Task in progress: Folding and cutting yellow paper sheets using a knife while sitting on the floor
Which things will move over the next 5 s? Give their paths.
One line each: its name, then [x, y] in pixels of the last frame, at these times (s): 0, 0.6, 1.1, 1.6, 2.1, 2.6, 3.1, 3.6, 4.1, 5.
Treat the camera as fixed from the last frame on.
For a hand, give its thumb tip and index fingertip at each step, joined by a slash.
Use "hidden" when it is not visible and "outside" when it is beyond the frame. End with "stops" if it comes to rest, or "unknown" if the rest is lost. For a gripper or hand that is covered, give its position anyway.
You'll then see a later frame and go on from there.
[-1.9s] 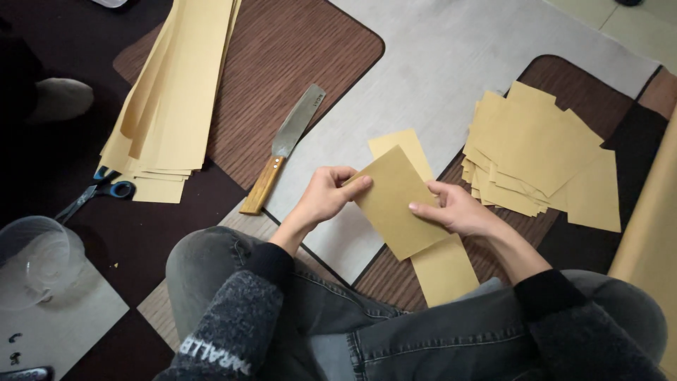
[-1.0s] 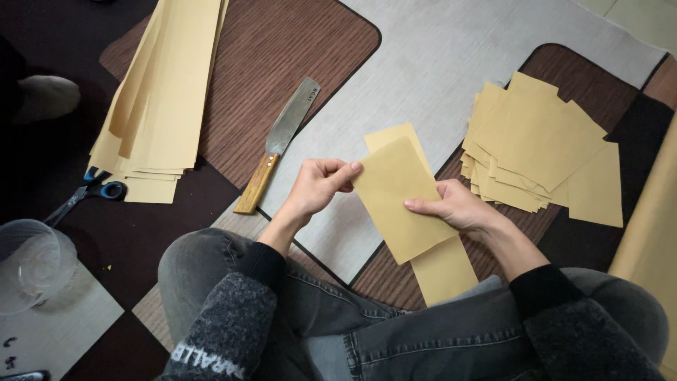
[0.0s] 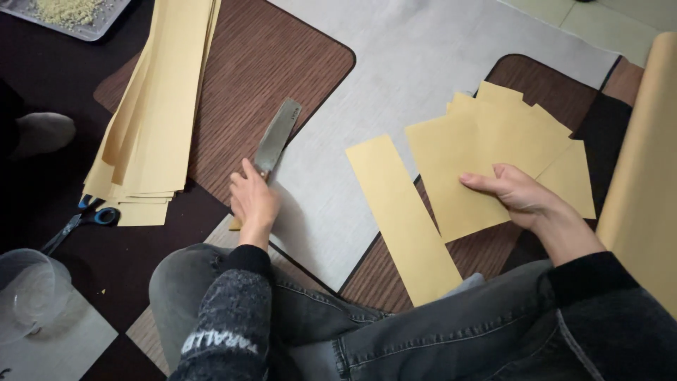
knife with wooden handle: [266, 163] [304, 143] [298, 168] [304, 171] [306, 170] [331, 177] [343, 181] [331, 178] [330, 180] [325, 178]
folded yellow paper: [457, 176] [450, 166] [452, 165] [452, 165] [452, 164] [426, 178] [406, 193] [415, 187] stops
left hand: [265, 187]/[243, 161] [296, 173]/[279, 155] [290, 194]/[272, 174] [292, 196]/[277, 175] [292, 196]/[279, 176] [321, 201]/[307, 183] [329, 201]/[319, 185] [319, 202]/[308, 182] [319, 203]/[307, 185] [314, 201]/[303, 182]
right hand: [467, 179]/[465, 184] [461, 171]/[457, 174] [465, 170]/[460, 171] [465, 169]/[460, 172] [463, 169]/[459, 171] [432, 185]/[437, 186] [413, 200]/[420, 201] [421, 195]/[427, 195] stops

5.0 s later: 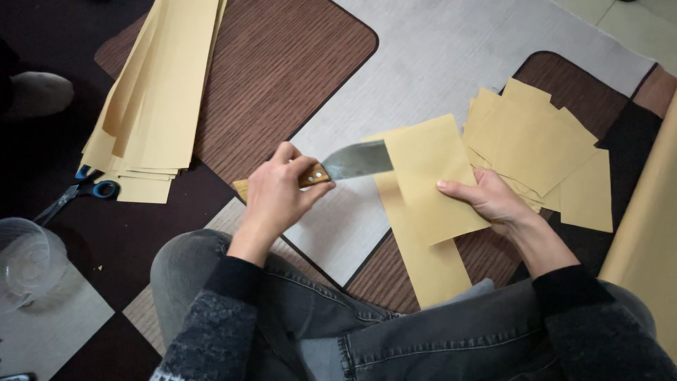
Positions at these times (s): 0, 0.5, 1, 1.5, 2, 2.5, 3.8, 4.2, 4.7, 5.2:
knife with wooden handle: [343, 165] [358, 168] [353, 168] [359, 170] [359, 170] [359, 171] [353, 170] [366, 178] [350, 167] [363, 177]
folded yellow paper: [436, 179] [423, 188] [430, 184] [425, 191] [428, 190] [424, 195] [421, 198] [415, 207] [418, 204] [414, 216]
left hand: [326, 188]/[316, 167] [339, 191]/[330, 169] [335, 191]/[326, 171] [341, 192]/[332, 172] [341, 192]/[332, 172] [342, 193]/[332, 173] [335, 192]/[325, 172] [348, 198]/[340, 177] [333, 192]/[323, 169] [344, 197]/[336, 176]
right hand: [440, 188]/[446, 189] [429, 197]/[434, 199] [435, 193]/[440, 194] [430, 200]/[436, 201] [431, 199]/[438, 200] [429, 204]/[436, 205] [428, 206]/[436, 207] [420, 213]/[428, 214] [426, 211]/[433, 210] [422, 223]/[428, 221]

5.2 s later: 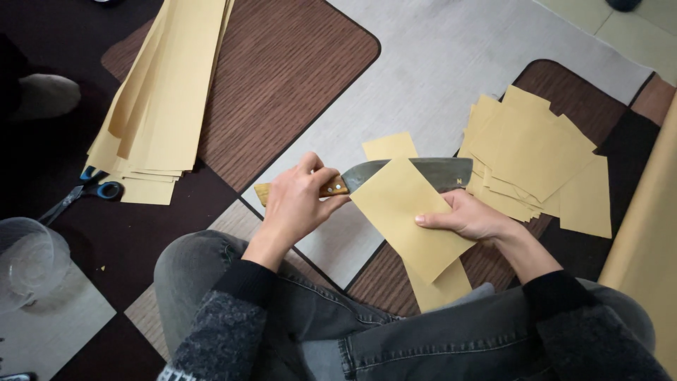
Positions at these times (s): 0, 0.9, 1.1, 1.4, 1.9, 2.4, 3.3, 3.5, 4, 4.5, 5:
knife with wooden handle: [363, 179] [293, 138] [289, 146] [290, 151] stops
folded yellow paper: [414, 218] [434, 176] [436, 172] [435, 172] [409, 187] [395, 172] [510, 154] stops
yellow paper strip: [416, 222] [416, 222] [416, 222] [416, 222] [416, 222] [416, 222] [416, 222] [416, 222] [416, 219] [413, 222] [411, 204]
left hand: [343, 199]/[336, 178] [290, 165]/[275, 150] [289, 169]/[274, 159] [299, 172]/[279, 147] [384, 194]/[374, 202] [373, 182]/[368, 183] [366, 183]/[368, 184] [368, 184]/[366, 182] [369, 192]/[366, 187] stops
right hand: [421, 225]/[428, 223] [439, 183]/[441, 192] [448, 175]/[447, 190] [444, 176]/[440, 184] [426, 193]/[425, 203] [423, 199]/[419, 193] [538, 169]/[566, 159] [501, 164]/[516, 159] [411, 218]/[438, 188] [414, 218]/[437, 187] [420, 191]/[418, 183]

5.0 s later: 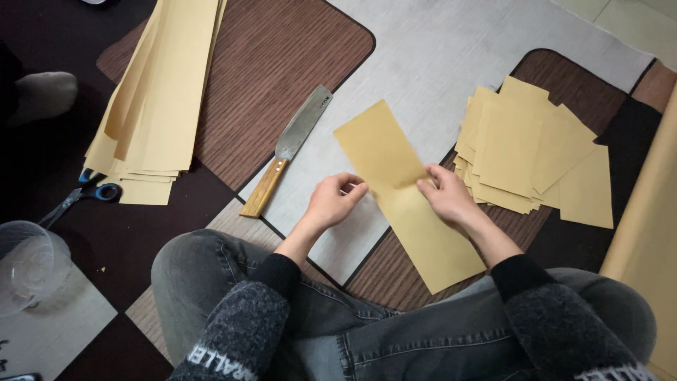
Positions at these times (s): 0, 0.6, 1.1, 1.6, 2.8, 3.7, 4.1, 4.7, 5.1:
yellow paper strip: [407, 199] [371, 177] [354, 171] [378, 178] [392, 176] [391, 177] stops
left hand: [367, 188]/[362, 185] [322, 150]/[323, 154] [317, 156]/[315, 132] [379, 203]/[392, 171] [363, 186]/[361, 155] [361, 186]/[363, 156] [355, 192]/[360, 164] stops
right hand: [418, 186]/[416, 178] [409, 199]/[409, 183] [426, 182]/[430, 186] [421, 189]/[421, 194] [426, 186]/[429, 190] stops

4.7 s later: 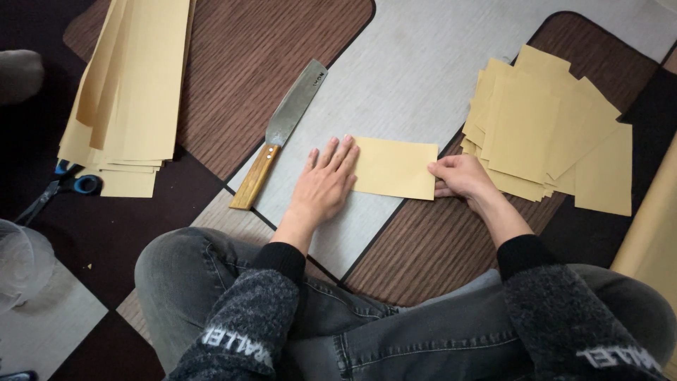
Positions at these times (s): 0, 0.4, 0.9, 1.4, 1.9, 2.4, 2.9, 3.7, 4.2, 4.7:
yellow paper strip: [390, 167] [390, 168] [390, 168] [390, 168] [393, 169] [401, 172] stops
left hand: [353, 179]/[355, 147] [353, 178]/[355, 147] [353, 179]/[355, 148] [353, 179]/[355, 148] [355, 179]/[357, 149] [364, 182]/[367, 152] [367, 184]/[364, 153] [364, 187]/[362, 154] [364, 187]/[363, 153] [367, 195]/[367, 163]
right hand: [432, 165]/[432, 171] [432, 164]/[432, 170] [431, 165]/[432, 171] [431, 165]/[432, 172] [432, 167]/[433, 173] [447, 170]/[453, 177] [376, 171]/[369, 153] [369, 173]/[367, 151] [367, 174]/[367, 150] [373, 174]/[369, 151]

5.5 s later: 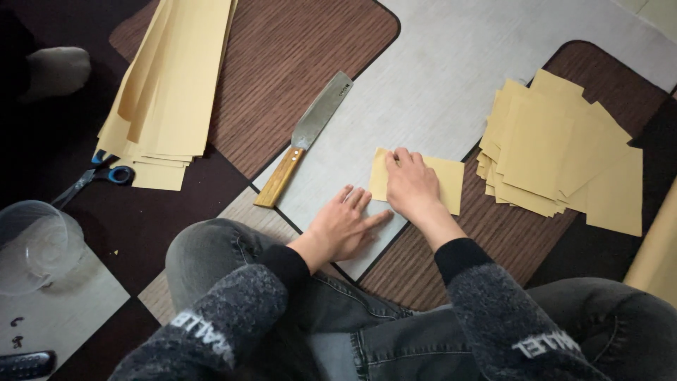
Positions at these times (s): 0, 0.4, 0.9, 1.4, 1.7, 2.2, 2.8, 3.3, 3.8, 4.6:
yellow paper strip: [417, 181] [418, 180] [419, 180] [421, 181] [418, 176] [421, 199] [411, 211] [415, 207] [419, 202] [422, 199]
left hand: [374, 238]/[386, 211] [374, 235]/[385, 209] [378, 236]/[387, 208] [379, 233]/[389, 205] [377, 231]/[388, 202] [365, 198]/[367, 173] [381, 182]/[379, 189] [379, 169]/[379, 175] [380, 169]/[381, 173] [367, 156]/[372, 166]
right hand: [396, 181]/[390, 158] [381, 184]/[376, 167] [384, 176]/[377, 160] [386, 165]/[381, 147] [409, 171]/[416, 143] [419, 192]/[428, 183] [421, 212]/[414, 197] [419, 210]/[424, 208] [421, 208]/[430, 210] [424, 209]/[432, 211]

